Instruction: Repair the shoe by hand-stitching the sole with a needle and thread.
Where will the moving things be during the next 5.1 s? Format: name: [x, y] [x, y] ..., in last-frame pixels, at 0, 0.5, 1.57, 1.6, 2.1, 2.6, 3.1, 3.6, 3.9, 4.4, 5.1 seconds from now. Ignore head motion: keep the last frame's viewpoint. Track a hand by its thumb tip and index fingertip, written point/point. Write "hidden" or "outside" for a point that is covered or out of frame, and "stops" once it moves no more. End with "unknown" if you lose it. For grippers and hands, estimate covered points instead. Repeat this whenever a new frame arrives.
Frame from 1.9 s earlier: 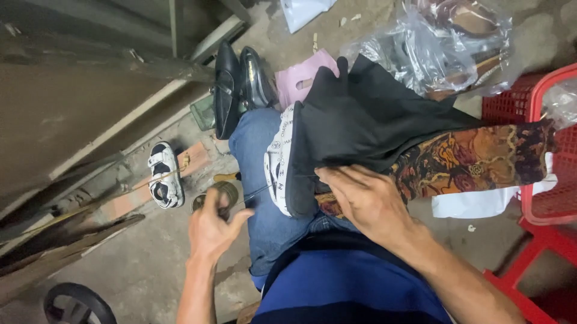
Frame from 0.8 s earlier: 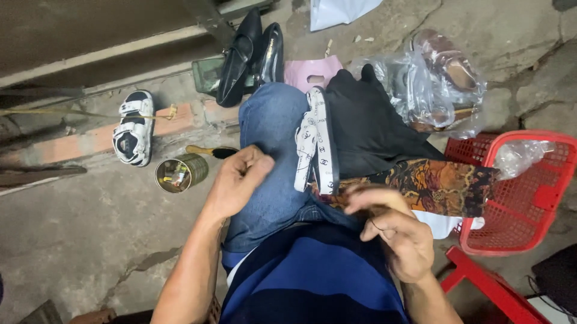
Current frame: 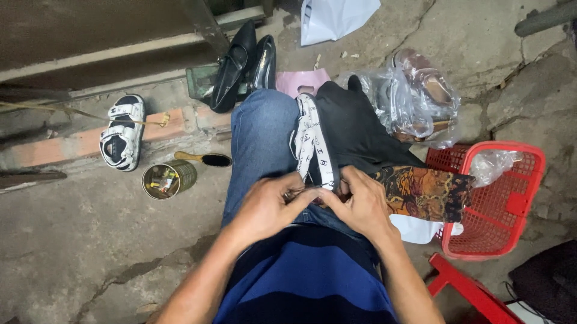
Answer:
white and black patterned sandal: [315, 144] [320, 146] [337, 139] [337, 139] [316, 146] [305, 152] [318, 150] [315, 149] [315, 146] [314, 144] [310, 154]
wooden-handled stitching awl: [290, 193] [299, 196] [335, 160] [335, 158] [266, 203] [224, 154] [326, 161] [329, 163] [330, 159] [330, 156] [304, 165]
left hand: [314, 190]/[301, 202] [313, 189]/[306, 203] [326, 146]/[339, 141] [325, 144]/[338, 140] [298, 202]/[304, 197] [228, 174]/[222, 151] [308, 187]/[320, 159] [309, 186]/[323, 164] [312, 187]/[325, 160] [312, 184]/[326, 158] [280, 173]/[303, 170]
right hand: [318, 190]/[344, 194] [326, 191]/[353, 208] [344, 175]/[369, 203] [345, 175]/[370, 203] [327, 187]/[356, 203] [381, 193]/[385, 192] [342, 177]/[353, 178] [348, 164]/[350, 175] [347, 162]/[347, 180] [343, 160]/[345, 179] [313, 184]/[332, 186]

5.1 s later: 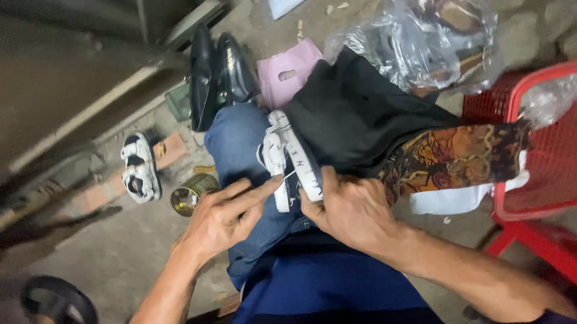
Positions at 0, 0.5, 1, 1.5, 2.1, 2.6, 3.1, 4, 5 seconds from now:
white and black patterned sandal: [288, 162] [281, 151] [284, 164] [278, 174] [273, 171] [273, 176] [277, 177] [273, 184] [263, 186]
wooden-handled stitching awl: [281, 179] hidden hidden hidden [251, 184] [249, 193] [257, 196] [198, 225] [236, 222]
left hand: [256, 196]/[280, 185] [260, 182]/[281, 161] [275, 182]/[289, 176] [258, 187]/[261, 181] [253, 188]/[254, 183] [264, 194]/[262, 192] [279, 205]/[272, 185] [220, 229]/[196, 223] [252, 213]/[259, 205]
right hand: [301, 194]/[327, 188] [295, 186]/[320, 186] [295, 190]/[320, 178] [314, 192]/[329, 184] [330, 240]/[316, 239] [323, 213]/[308, 207] [310, 192]/[297, 175] [320, 211]/[306, 199] [279, 226]/[308, 207]

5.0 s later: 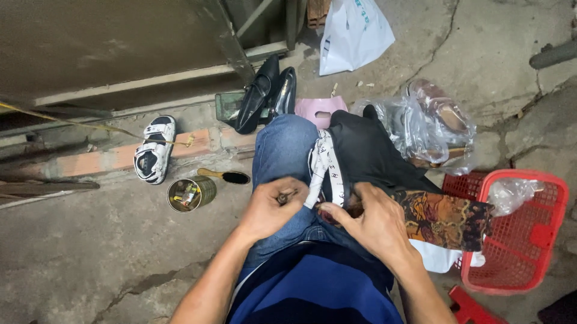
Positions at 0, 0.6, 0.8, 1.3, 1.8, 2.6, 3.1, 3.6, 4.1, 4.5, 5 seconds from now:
white and black patterned sandal: [326, 169] [336, 166] [339, 165] [323, 162] [323, 162] [316, 160] [323, 160] [337, 160] stops
wooden-handled stitching awl: [284, 198] [328, 175] [327, 178] [277, 213] [254, 191] [303, 187] [300, 188] [354, 173] stops
black thread: hidden hidden hidden hidden [289, 195] [317, 189] hidden hidden hidden hidden hidden
left hand: [303, 193]/[310, 189] [324, 165]/[332, 163] [325, 163]/[318, 170] [299, 219]/[298, 222] [276, 200]/[277, 203] [307, 185]/[309, 181] [311, 189]/[316, 183] [338, 195]/[351, 171] [341, 196]/[355, 182] [341, 194]/[354, 176] [337, 198]/[351, 182]
right hand: [326, 209]/[352, 201] [335, 205]/[367, 224] [343, 202]/[375, 221] [350, 202]/[375, 207] [408, 185]/[421, 180] [321, 208]/[344, 190] [329, 199]/[352, 207] [371, 181]/[374, 187] [373, 178]/[372, 188] [371, 179]/[370, 188] [363, 177]/[365, 184]

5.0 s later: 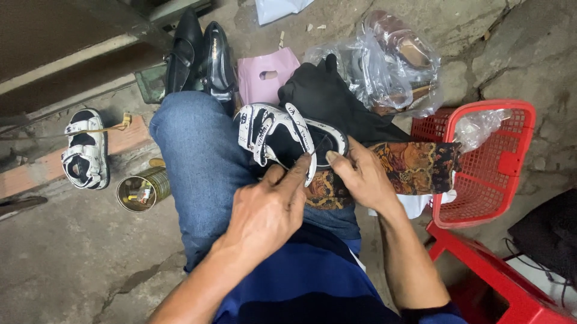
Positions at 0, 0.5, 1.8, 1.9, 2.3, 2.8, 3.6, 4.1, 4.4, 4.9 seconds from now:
white and black patterned sandal: [290, 140] [282, 150] [267, 140] [256, 143] [243, 138] [262, 149] [266, 152] [266, 160] [260, 155] [260, 155]
wooden-handled stitching awl: [313, 153] [280, 157] hidden hidden [192, 146] [241, 159] [238, 168] [173, 183] [200, 171] [202, 166]
black thread: hidden hidden hidden hidden hidden [342, 168] [262, 172] [224, 174] [247, 156] [244, 152]
left hand: [299, 187]/[313, 163] [255, 177]/[275, 164] [252, 148]/[256, 152] [235, 143]/[241, 148] [218, 137]/[222, 134] [258, 163]/[247, 161] [260, 176]/[234, 164] [200, 191]/[173, 188] [219, 175]/[207, 183] [226, 167]/[224, 157]
right hand: [328, 153]/[332, 159] [287, 181]/[313, 165] [288, 175]/[299, 165] [350, 145]/[346, 151] [267, 150]/[262, 116] [352, 183]/[341, 179] [311, 169]/[307, 141] [305, 175]/[294, 173] [360, 201]/[340, 199] [271, 197]/[276, 160]

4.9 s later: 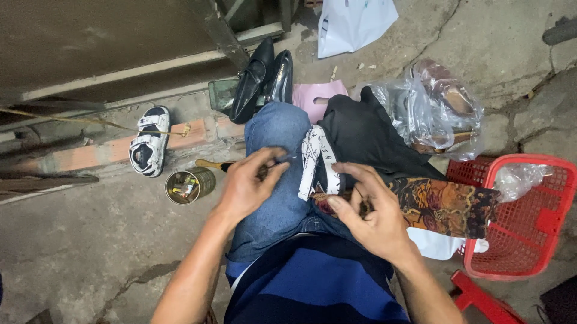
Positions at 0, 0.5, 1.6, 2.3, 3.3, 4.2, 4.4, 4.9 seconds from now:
white and black patterned sandal: [320, 162] [320, 162] [350, 165] [328, 161] [328, 161] [334, 161] [340, 160] [344, 159]
wooden-handled stitching awl: [269, 165] [285, 191] hidden [277, 199] [278, 181] [288, 169] [333, 165] [371, 173]
black thread: [311, 157] hidden hidden hidden [274, 169] hidden hidden hidden
left hand: [288, 169]/[289, 160] [307, 197]/[306, 206] [325, 162]/[336, 157] [308, 203]/[308, 205] [304, 183]/[308, 181] [293, 177]/[285, 167] [320, 188]/[330, 163] [347, 201]/[366, 175]
right hand: [333, 199]/[342, 168] [340, 203]/[367, 167] [354, 195]/[388, 212] [441, 184]/[459, 213] [398, 156]/[390, 193] [349, 194]/[368, 197] [368, 182]/[382, 197] [380, 174]/[373, 170]

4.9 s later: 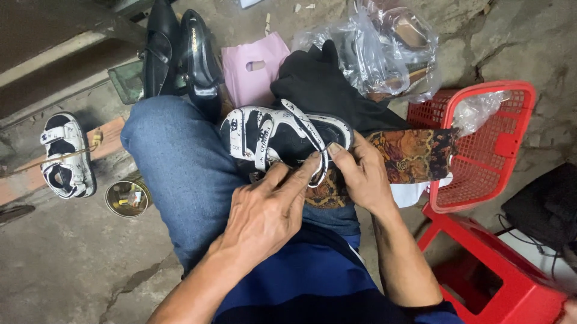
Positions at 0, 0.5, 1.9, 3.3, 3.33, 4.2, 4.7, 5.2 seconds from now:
white and black patterned sandal: [287, 140] [287, 137] [279, 154] [256, 158] [255, 158] [251, 167] [253, 169] [257, 166]
wooden-handled stitching awl: [322, 150] hidden hidden [224, 170] [223, 171] [225, 179] [177, 199] [185, 198]
black thread: hidden hidden hidden hidden hidden hidden [222, 184] [329, 191]
left hand: [300, 188]/[315, 154] [302, 188]/[314, 151] [272, 158]/[293, 150] [245, 177]/[238, 168] [246, 177]/[239, 168] [253, 186]/[232, 170] [212, 203]/[182, 196] [213, 187]/[202, 200]
right hand: [334, 146]/[326, 140] [330, 144]/[323, 141] [284, 162]/[312, 164] [283, 163]/[271, 138] [283, 167]/[271, 149] [294, 181]/[282, 154] [296, 173]/[283, 169] [347, 209]/[338, 218]

